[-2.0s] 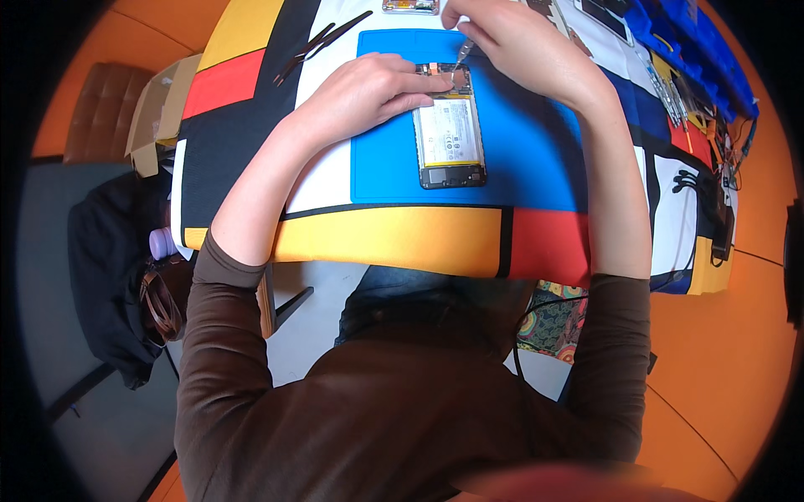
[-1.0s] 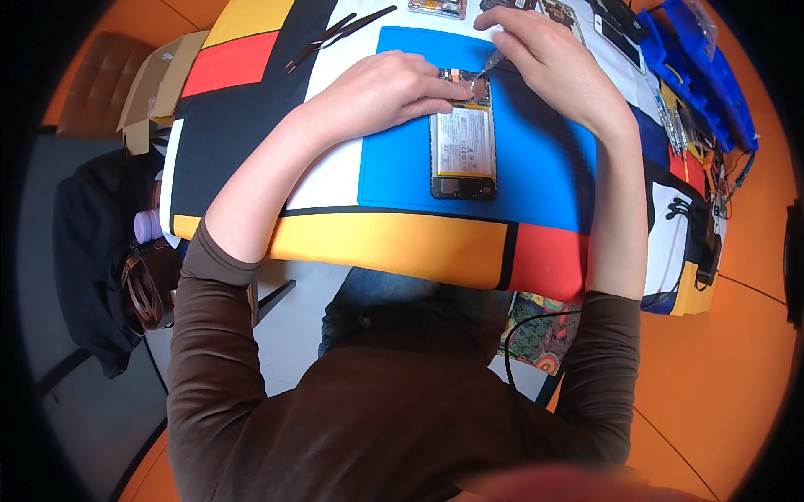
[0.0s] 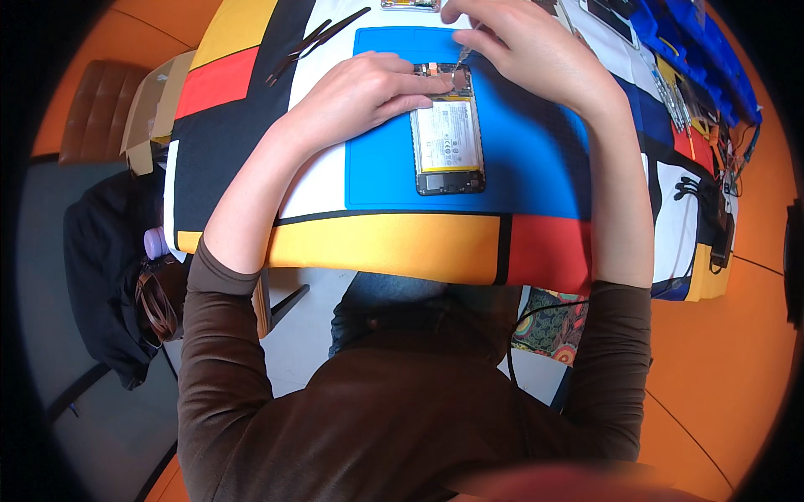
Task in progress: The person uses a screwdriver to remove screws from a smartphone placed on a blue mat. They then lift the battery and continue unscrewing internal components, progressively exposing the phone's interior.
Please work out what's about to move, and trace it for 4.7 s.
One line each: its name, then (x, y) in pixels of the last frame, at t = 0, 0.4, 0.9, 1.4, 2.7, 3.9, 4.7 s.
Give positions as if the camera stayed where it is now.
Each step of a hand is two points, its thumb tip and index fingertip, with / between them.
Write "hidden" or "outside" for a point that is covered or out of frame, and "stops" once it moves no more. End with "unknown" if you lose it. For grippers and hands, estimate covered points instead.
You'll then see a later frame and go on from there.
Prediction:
silver precision screwdriver: (467, 48) (471, 45) (469, 46) (468, 47) (507, 22) (498, 43) (483, 35)
left hand: (427, 107)/(449, 87) (429, 110)/(442, 89) (430, 111)/(445, 88) (427, 108)/(442, 87) (446, 62)/(445, 55) (448, 68)/(446, 55) (443, 55)/(433, 48)
right hand: (466, 32)/(458, 19) (462, 25)/(455, 14) (467, 27)/(459, 19) (477, 29)/(468, 16) (518, 7)/(506, 4) (511, 29)/(501, 32) (495, 17)/(493, 17)

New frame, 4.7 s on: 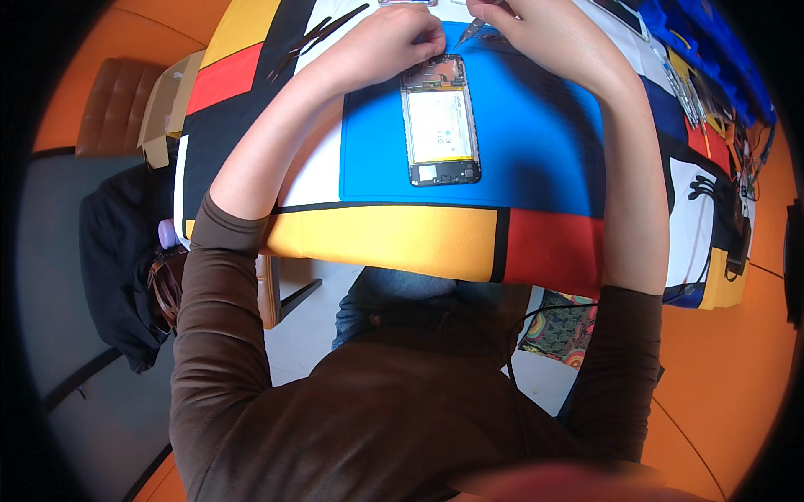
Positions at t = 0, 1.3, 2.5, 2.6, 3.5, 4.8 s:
silver precision screwdriver: (476, 25) (459, 40) stops
left hand: (440, 48)/(431, 42) (440, 60)/(440, 56) (438, 49)/(432, 49) stops
right hand: (486, 6)/(487, 7) (463, 11)/(480, 18) (456, 20)/(447, 14) (474, 18)/(471, 14) (469, 22)/(460, 14) (465, 18)/(457, 2)

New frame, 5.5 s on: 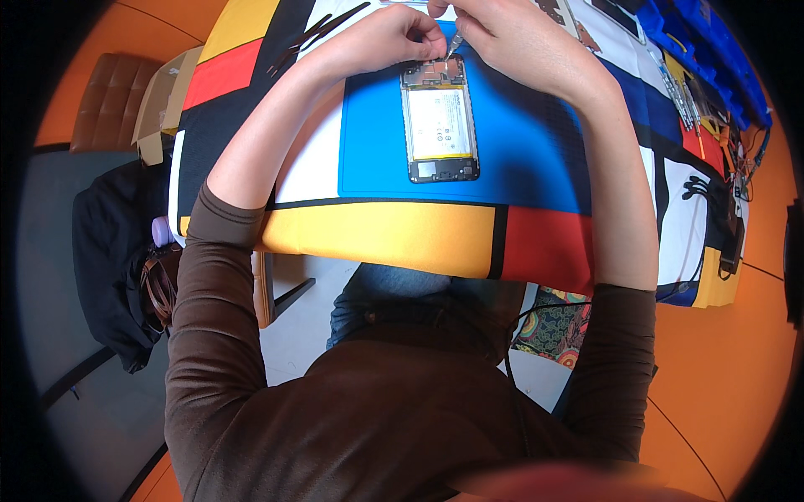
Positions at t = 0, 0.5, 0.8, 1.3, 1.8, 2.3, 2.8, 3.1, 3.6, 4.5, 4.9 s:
silver precision screwdriver: (457, 39) (456, 41) (457, 40) (499, 16) (498, 19) (492, 25) (478, 28) (475, 26) (470, 30) (461, 40) (457, 38)
left hand: (440, 48)/(430, 46) (438, 50)/(424, 44) (442, 50)/(431, 46) (438, 56)/(437, 50) (444, 57)/(430, 51) (444, 59)/(430, 46) (450, 62)/(436, 52) (445, 54)/(432, 46) (431, 67)/(427, 56) (439, 75)/(436, 54) (437, 74)/(434, 56)
right hand: (455, 24)/(441, 12) (460, 10)/outside (463, 24)/(447, 13) outside outside (498, 4)/(495, 5) (485, 8)/(487, 10) (481, 9)/(491, 13) (477, 17)/(488, 17) (461, 20)/(467, 19) (459, 13)/(462, 12)

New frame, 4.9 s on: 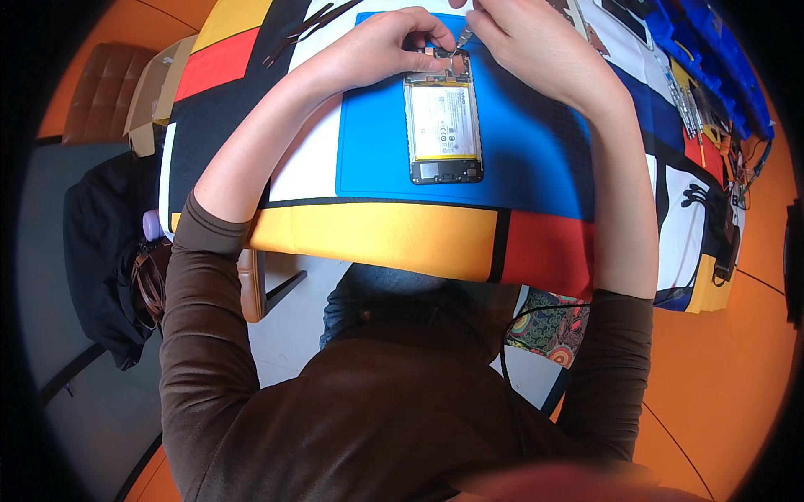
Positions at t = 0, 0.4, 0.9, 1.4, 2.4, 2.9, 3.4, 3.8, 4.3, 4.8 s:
left hand: (441, 70)/(439, 51) (440, 71)/(440, 51) (440, 70)/(438, 51) (440, 69)/(440, 51) (438, 69)/(443, 51) (442, 63)/(441, 49) (435, 55)/(437, 50) stops
right hand: (471, 9)/(473, 7) (467, 12)/(464, 1) (472, 7)/(467, 2) (467, 2)/outside (465, 2)/outside outside (473, 2)/outside (467, 2)/outside (470, 8)/outside (464, 13)/outside

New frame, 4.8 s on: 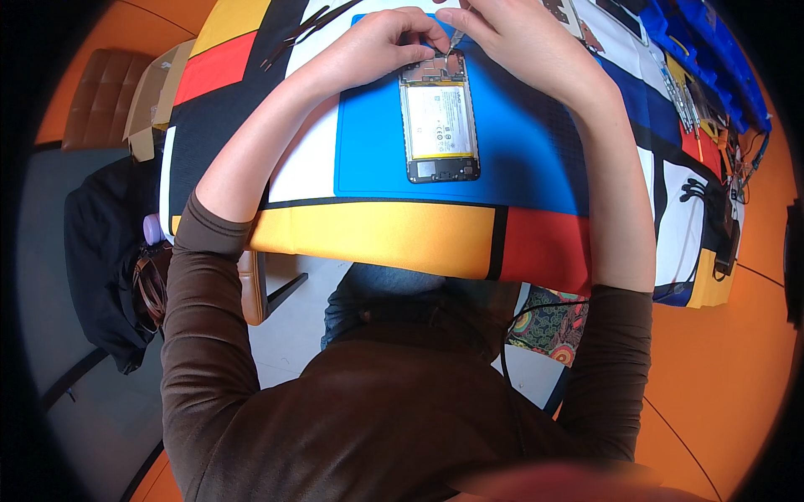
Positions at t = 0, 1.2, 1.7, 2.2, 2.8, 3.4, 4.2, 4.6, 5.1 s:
silver precision screwdriver: (457, 35) (462, 33) (461, 33) (478, 18) (481, 21) (473, 26) (471, 30) (466, 28) (465, 32)
left hand: (434, 53)/(436, 48) (432, 53)/(434, 49) (436, 52)/(434, 49) (444, 48)/(437, 45) (458, 22)/(456, 20) (448, 33)/(439, 30) (442, 42)/(433, 40) (433, 57)/(430, 49) (431, 58)/(428, 50)
right hand: (458, 13)/outside (463, 7)/(463, 0) (462, 2)/outside outside outside outside (474, 3)/(478, 7) (472, 6)/(477, 6) (467, 9)/(479, 13)

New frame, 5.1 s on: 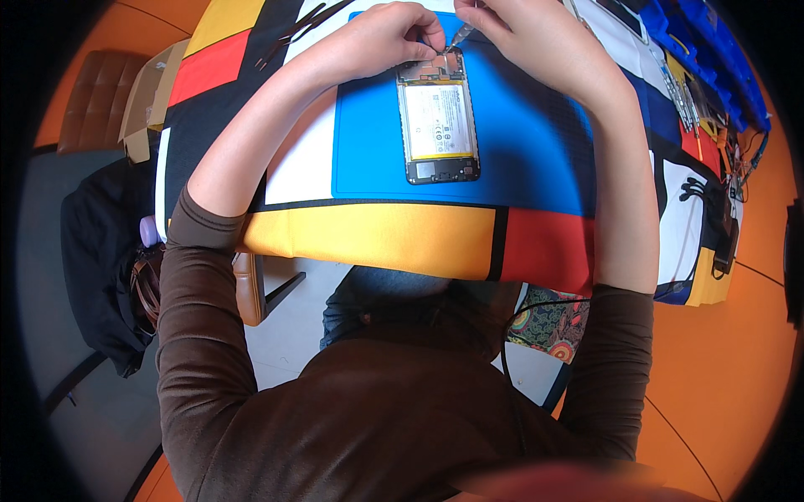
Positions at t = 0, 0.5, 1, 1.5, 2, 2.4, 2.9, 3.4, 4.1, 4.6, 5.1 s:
silver precision screwdriver: (465, 30) (456, 33) (457, 34) (462, 34) (463, 32) (462, 32) (461, 32) (458, 31) (462, 28) (464, 29) (469, 5)
left hand: (429, 56)/(426, 47) (428, 52)/(432, 39) (432, 58)/(435, 46) (420, 58)/(422, 47) (425, 58)/(429, 48) (423, 56)/(427, 49) (429, 50)/(429, 42) (432, 44)/(430, 35) (439, 46)/(434, 35) (457, 20)/(445, 30) (445, 28)/(437, 23)
right hand: (467, 6)/(479, 10) (458, 8)/(452, 13) (458, 1)/(464, 0) (471, 6)/(471, 4) (468, 9)/(472, 10) (465, 9)/(463, 5) (460, 7)/(457, 3) (457, 12)/(452, 9) (466, 8)/outside (468, 5)/(468, 9) outside

